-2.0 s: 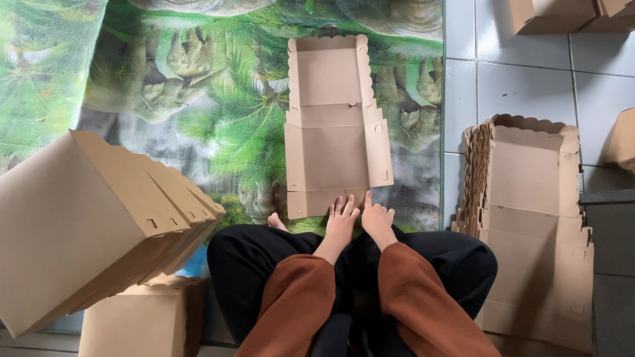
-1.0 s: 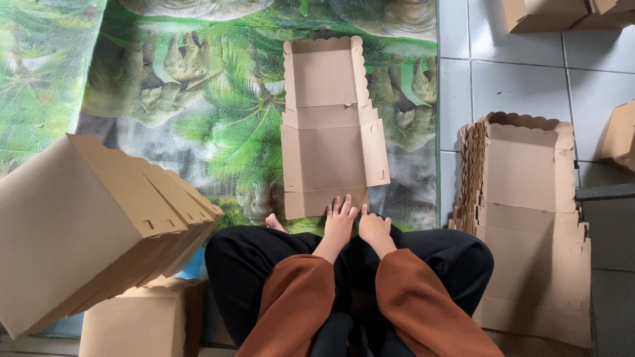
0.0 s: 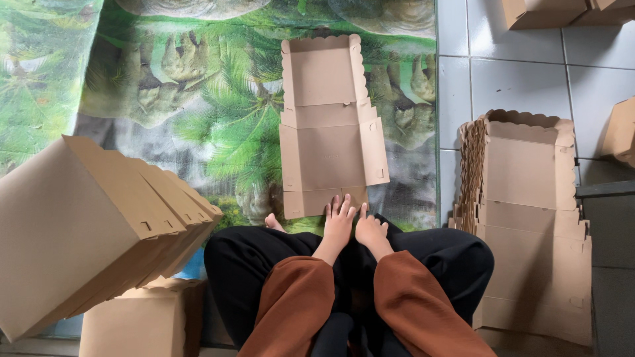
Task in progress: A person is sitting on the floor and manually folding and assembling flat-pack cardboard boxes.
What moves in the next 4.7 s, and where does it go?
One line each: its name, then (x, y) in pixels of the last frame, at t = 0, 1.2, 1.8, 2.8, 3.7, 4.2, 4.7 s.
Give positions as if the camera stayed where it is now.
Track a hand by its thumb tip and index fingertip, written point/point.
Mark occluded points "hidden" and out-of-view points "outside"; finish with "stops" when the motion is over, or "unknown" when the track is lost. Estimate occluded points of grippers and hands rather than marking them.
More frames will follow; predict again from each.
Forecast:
left hand: (349, 217)/(351, 212) (349, 224)/(354, 210) (291, 212)/(273, 192) (325, 231)/(327, 214) (275, 257)/(278, 239) (313, 249)/(314, 232) (334, 237)/(334, 221)
right hand: (365, 227)/(366, 205) (370, 225)/(366, 209) (370, 223)/(361, 222) (319, 215)/(302, 199) (310, 218)/(303, 196) (316, 217)/(304, 200) (316, 223)/(310, 219)

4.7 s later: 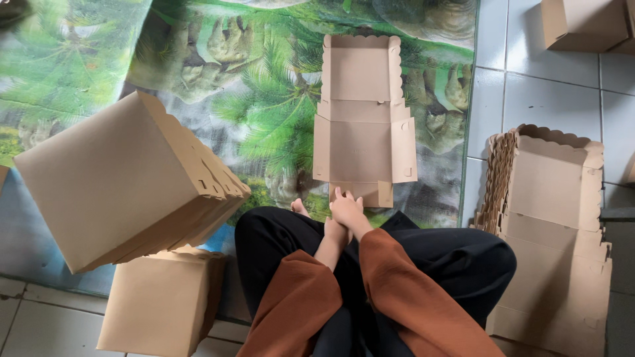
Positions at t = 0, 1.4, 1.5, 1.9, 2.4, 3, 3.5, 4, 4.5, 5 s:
left hand: (348, 224)/(349, 209) (335, 194)/(339, 186) (339, 193)/(342, 187) (350, 195)/(340, 197) (352, 189)/(345, 171) (365, 213)/(370, 196) (365, 215)/(368, 197) (362, 216)/(364, 196) (357, 214)/(357, 193) (346, 217)/(345, 190)
right hand: (333, 208)/(326, 205) (372, 213)/(372, 186) (374, 208)/(373, 186) (384, 203)/(380, 196) (376, 190)/(387, 175) (374, 204)/(374, 183) (377, 220)/(373, 199) stops

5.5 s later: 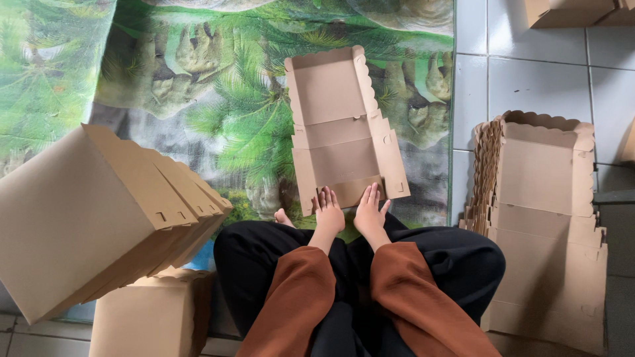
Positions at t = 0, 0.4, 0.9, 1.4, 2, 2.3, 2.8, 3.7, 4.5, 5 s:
brown cardboard box blank with scalloped edges: (340, 132) (338, 130) (338, 129) (335, 132) (303, 128) (309, 138) (315, 158) stops
left hand: (332, 216)/(331, 192) (333, 212)/(331, 190) (321, 196)/(317, 184) (303, 184)/(292, 179) (312, 189)/(309, 190) (345, 192)/(347, 203) (317, 184)/(322, 180) (322, 195)/(326, 183) (334, 205)/(340, 189) (336, 206)/(339, 188)
right hand: (367, 215)/(370, 188) (368, 205)/(374, 177) (371, 209)/(376, 177) (351, 196)/(358, 208) (343, 185)/(363, 177) (389, 191)/(400, 169) (403, 182)/(402, 174) (354, 215)/(342, 182) (356, 211)/(344, 188) (368, 211)/(356, 189)

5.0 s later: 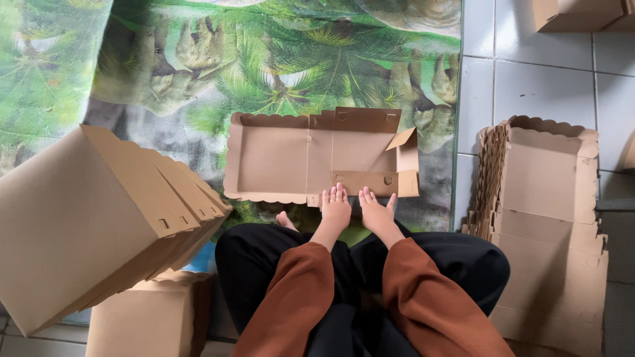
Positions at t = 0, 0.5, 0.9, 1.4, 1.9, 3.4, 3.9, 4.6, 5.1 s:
brown cardboard box blank with scalloped edges: (320, 158) (321, 157) (321, 157) (322, 157) (322, 157) (347, 158) (353, 160) stops
left hand: (340, 209)/(344, 190) (340, 209)/(343, 190) (339, 208)/(344, 190) (339, 206)/(344, 189) (340, 206)/(344, 190) (346, 193)/(350, 181) (330, 204)/(336, 188) (340, 206)/(345, 191) (343, 206)/(345, 191)
right hand: (373, 214)/(360, 191) (393, 212)/(387, 192) (391, 211)/(388, 193) (389, 207)/(386, 191) (386, 206)/(386, 192) (380, 209)/(376, 180) (371, 232)/(360, 223) (359, 219)/(347, 191) (360, 207)/(352, 196)

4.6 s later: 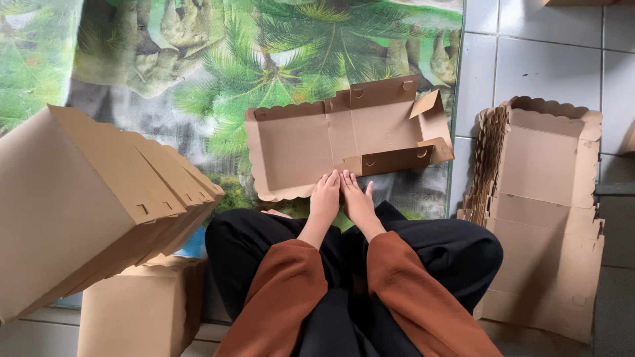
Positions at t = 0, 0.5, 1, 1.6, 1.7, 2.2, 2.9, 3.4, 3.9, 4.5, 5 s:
brown cardboard box blank with scalloped edges: (345, 140) (347, 140) (347, 139) (347, 140) (346, 140) (347, 139) (347, 134) (359, 123) stops
left hand: (333, 190)/(339, 175) (337, 191)/(339, 175) (338, 192)/(340, 176) (338, 191)/(339, 175) (338, 191)/(339, 175) (338, 192)/(339, 176) (320, 190)/(332, 175) (297, 202)/(294, 190) (296, 204)/(296, 192) (307, 197)/(303, 182) (306, 201)/(303, 182)
right hand: (353, 203)/(340, 175) (354, 192)/(346, 180) (351, 194)/(342, 183) (360, 193)/(344, 180) (368, 192)/(350, 179) (372, 195)/(359, 177) (369, 188)/(363, 169) (378, 186)/(376, 170) (320, 199)/(306, 182) (320, 197)/(307, 178) (362, 190)/(344, 164)

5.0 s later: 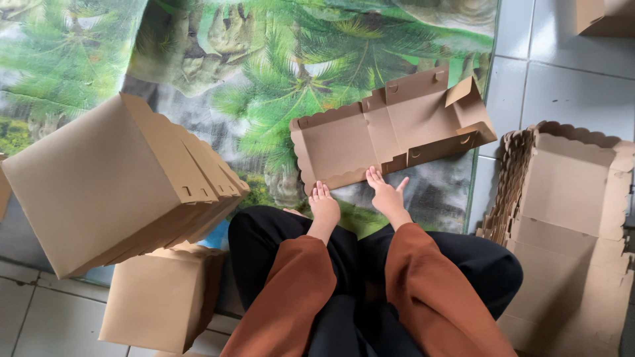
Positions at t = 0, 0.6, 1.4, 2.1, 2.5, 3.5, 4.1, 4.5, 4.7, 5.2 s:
brown cardboard box blank with scalloped edges: (385, 133) (386, 133) (390, 138) (358, 127) (357, 120) stops
left hand: (326, 203)/(324, 185) (328, 206)/(326, 183) (339, 202)/(336, 202) (359, 218)/(368, 209) (353, 220)/(357, 204) stops
right hand: (382, 198)/(366, 171) (374, 206)/(367, 178) (357, 213)/(364, 190) (383, 198)/(388, 190) (392, 199)/(389, 195) (366, 204)/(374, 202) (365, 203)/(371, 207) (357, 205)/(360, 209) stops

